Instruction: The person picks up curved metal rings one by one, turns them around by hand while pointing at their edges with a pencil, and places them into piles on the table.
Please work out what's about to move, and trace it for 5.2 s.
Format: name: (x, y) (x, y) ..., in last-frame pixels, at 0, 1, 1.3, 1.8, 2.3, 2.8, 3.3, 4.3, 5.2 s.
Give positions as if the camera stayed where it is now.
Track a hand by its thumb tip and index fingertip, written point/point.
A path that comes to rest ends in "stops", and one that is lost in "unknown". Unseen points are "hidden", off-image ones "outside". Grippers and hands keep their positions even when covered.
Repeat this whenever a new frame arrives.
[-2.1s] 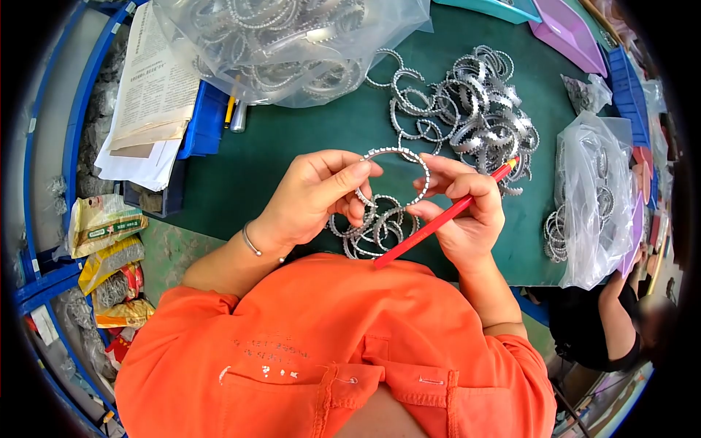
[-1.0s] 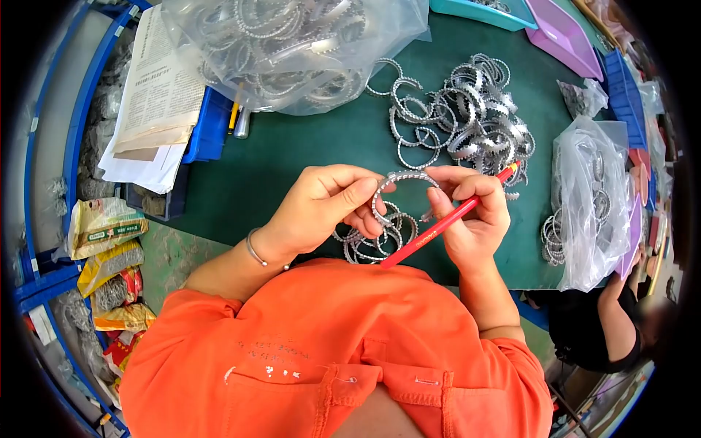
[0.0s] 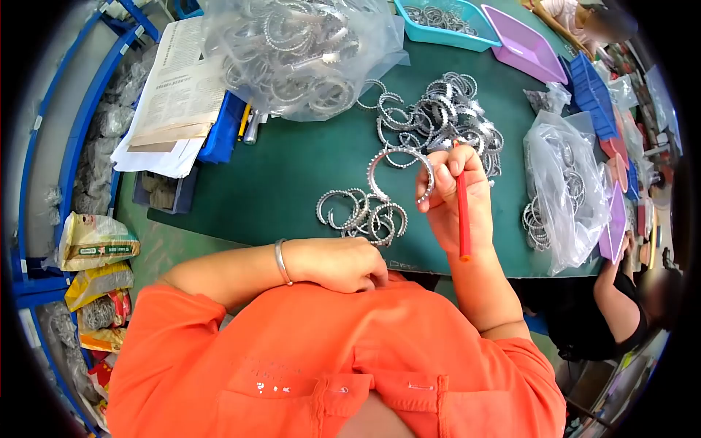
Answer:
red pencil: (462, 206) (461, 203) (444, 195) (451, 209) (436, 213) (441, 205) (440, 215) (430, 206) (454, 123)
serrated silver open ring: (400, 175) (390, 189) (376, 188) (392, 188) (388, 183) (388, 182) (388, 186) (382, 189) hidden
left hand: (372, 290)/(380, 285) (289, 279)/(294, 278) (334, 197)/(347, 173) (351, 187)/(364, 175) (348, 170)/(362, 165) (356, 187)/(358, 153) (357, 189)/(360, 171) (359, 196)/(367, 183) (370, 125)/(379, 112)
right hand: (440, 166)/(455, 168) (432, 176)/(440, 177) (416, 171)/(424, 172) (427, 180)/(439, 182) (425, 183)/(440, 185) (416, 191)/(448, 180) (405, 207)/(451, 185) (406, 203)/(427, 192) (444, 110)/(453, 106)

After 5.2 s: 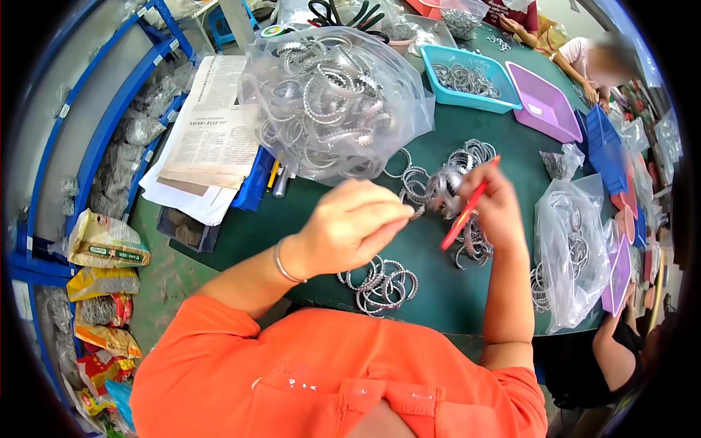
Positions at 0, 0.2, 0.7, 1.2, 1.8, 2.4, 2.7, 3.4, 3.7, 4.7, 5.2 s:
red pencil: (470, 205) (462, 178) (446, 226) (446, 260) (444, 274) (444, 270) (417, 270) (448, 270) (449, 270) (447, 282) (448, 282)
serrated silver open ring: (444, 192) (426, 192) (410, 226) (398, 238) (404, 255) (399, 256) (397, 244) (401, 250) (401, 252) stops
left hand: (396, 217)/(406, 209) (397, 235)/(407, 220) (393, 228)/(397, 224) (371, 233)/(378, 226) (380, 248)/(390, 240) (375, 240)/(389, 238) (383, 241)/(390, 230) (374, 241)/(386, 235) (374, 240)/(387, 236) (378, 248)/(387, 238) (380, 259)/(386, 243)
right hand: (462, 191)/(471, 189) (466, 174)/(468, 168) (433, 204)/(441, 201) (436, 237)/(449, 236) (432, 255)/(447, 252) (436, 249)/(449, 250) (401, 260)/(414, 261) (434, 245)/(442, 244) (432, 245)/(439, 244) (430, 265)/(446, 260) (424, 269)/(455, 266)

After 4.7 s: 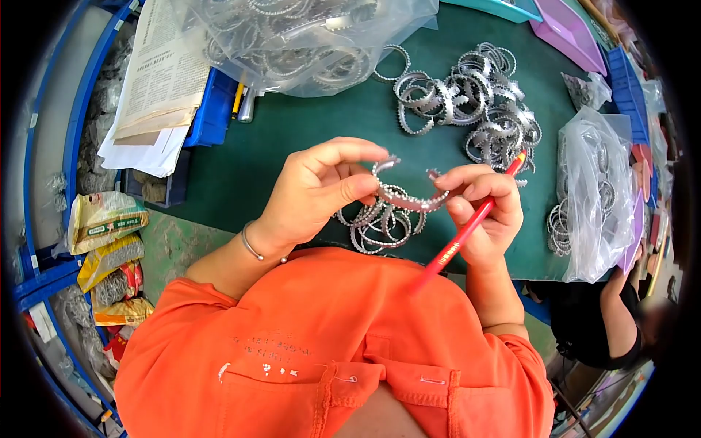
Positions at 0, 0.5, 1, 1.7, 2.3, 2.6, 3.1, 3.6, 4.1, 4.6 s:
red pencil: (469, 226) (473, 230) (472, 230) (589, 189) (518, 134) (488, 195) (472, 207) (463, 210) (458, 201) (448, 209)
serrated silver open ring: hidden hidden hidden hidden (491, 63) (415, 179) (405, 179) (406, 183) (400, 181) (399, 187)
left hand: (370, 177)/(383, 161) (374, 191)/(382, 168) (376, 196)/(386, 177) (378, 190)/(390, 182) (373, 184)/(377, 146) (382, 179)/(396, 163) (375, 177)/(385, 163) (363, 164)/(385, 159) (365, 161)/(387, 159) (370, 164)/(383, 153)
right hand: (445, 199)/(468, 195) (437, 207)/(484, 207) (449, 211)/(473, 194) (596, 165)/(600, 165) (495, 82)/(515, 87) (462, 166)/(459, 166) (462, 172)/(476, 170) (448, 181)/(466, 176) (446, 173)/(464, 173) (430, 184)/(454, 182)

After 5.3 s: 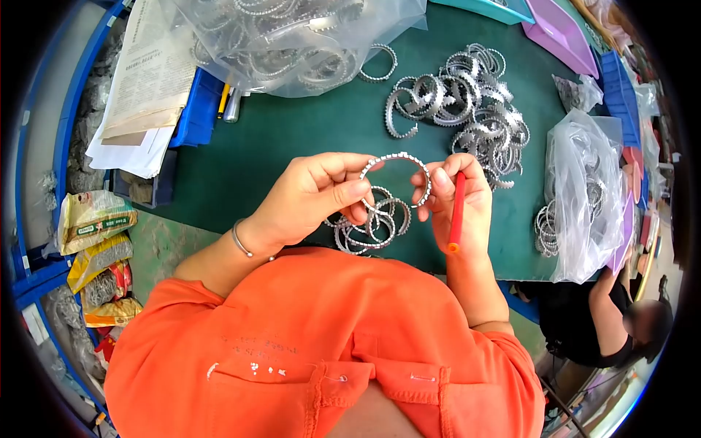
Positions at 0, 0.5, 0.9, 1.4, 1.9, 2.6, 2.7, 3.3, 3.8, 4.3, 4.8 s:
red pencil: (457, 206) (453, 210) (446, 214) (450, 217) (454, 231) (449, 222) (454, 217) (399, 149) (454, 180) (459, 207) (441, 211)
serrated silver open ring: (394, 182) (393, 173) (394, 175) (396, 176) (391, 193) (419, 169) (385, 52) hidden hidden hidden hidden
serrated silver open ring: (402, 116) (402, 116) (402, 116) (402, 116) (402, 116) (402, 116) (402, 116) (406, 117) (393, 164) (390, 188) (389, 188)
left hand: (363, 182)/(379, 164) (351, 171)/(368, 147) (350, 175)/(369, 154) (354, 182)/(361, 144) (355, 189)/(354, 169) (377, 218)/(385, 192) (342, 99)/(329, 44) (347, 68)/(361, 48) (373, 172)/(377, 149) (368, 173)/(379, 174) (367, 181)/(377, 165)
right hand: (438, 169)/(448, 169) (434, 174)/(448, 174) (433, 188)/(452, 185) (423, 199)/(454, 188) (420, 213)/(461, 201) (427, 201)/(446, 170) (438, 191)/(453, 168) (410, 143)/(411, 135) (429, 146)/(449, 148) (437, 170)/(450, 170) (418, 196)/(442, 176)

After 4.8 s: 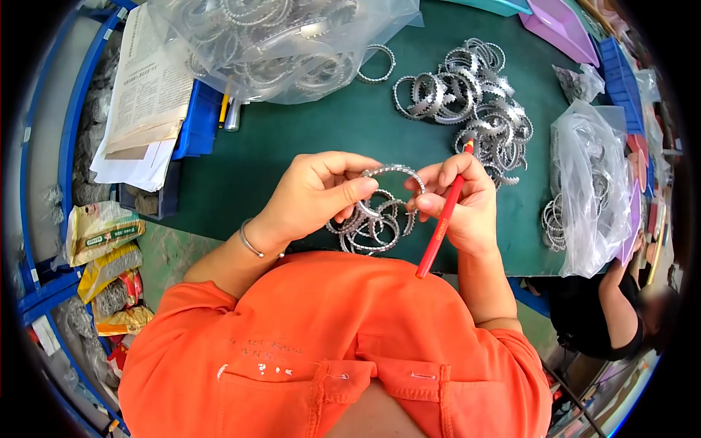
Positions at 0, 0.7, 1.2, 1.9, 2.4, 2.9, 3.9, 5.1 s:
red pencil: (445, 212) (460, 208) (447, 204) (471, 193) (457, 199) (451, 206) (459, 211) (457, 220)
serrated silver open ring: (392, 192) (406, 177) (381, 177) (406, 163) (396, 165) (394, 167) (399, 173) (394, 186)
left hand: (369, 186)/(379, 169) (368, 184)/(382, 170) (370, 180)/(374, 177) (360, 162)/(374, 145) (352, 162)/(364, 141) (350, 157)/(365, 145) (362, 182)/(364, 140) (363, 192)/(354, 171)
right hand: (421, 199)/(445, 178) (435, 184)/(456, 174) (430, 179)/(449, 175) (450, 164)/(462, 163) (435, 171)/(449, 170) (437, 176)/(454, 174) (427, 199)/(464, 183) (419, 208)/(466, 188)

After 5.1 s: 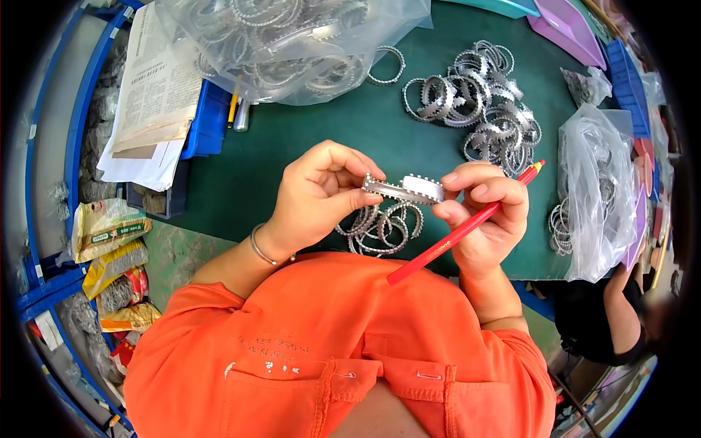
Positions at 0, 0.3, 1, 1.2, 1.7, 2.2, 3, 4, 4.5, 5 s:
red pencil: (467, 224) (471, 218) (441, 224) (438, 225) (454, 151) (396, 121) (472, 208) (469, 216) (428, 211) (482, 205)
serrated silver open ring: (404, 189) (414, 185) (407, 192) (413, 199) outside hidden hidden hidden hidden hidden
serrated silver open ring: (384, 65) (384, 65) (384, 65) (384, 65) (384, 65) (378, 100) (394, 176) (411, 180) (394, 161) (414, 171)
left hand: (373, 195)/(364, 174) (371, 196)/(366, 170) (377, 210)/(375, 183) (386, 212)/(390, 166) unknown
right hand: (429, 212)/(476, 193) (445, 201)/(483, 183) (424, 201)/(433, 179) (425, 204)/(428, 183) (439, 129)/(441, 118) (404, 114)/(401, 109) (460, 173)/(471, 171) (449, 184)/(468, 181) (403, 190)/(425, 189) (458, 169)/(472, 171)

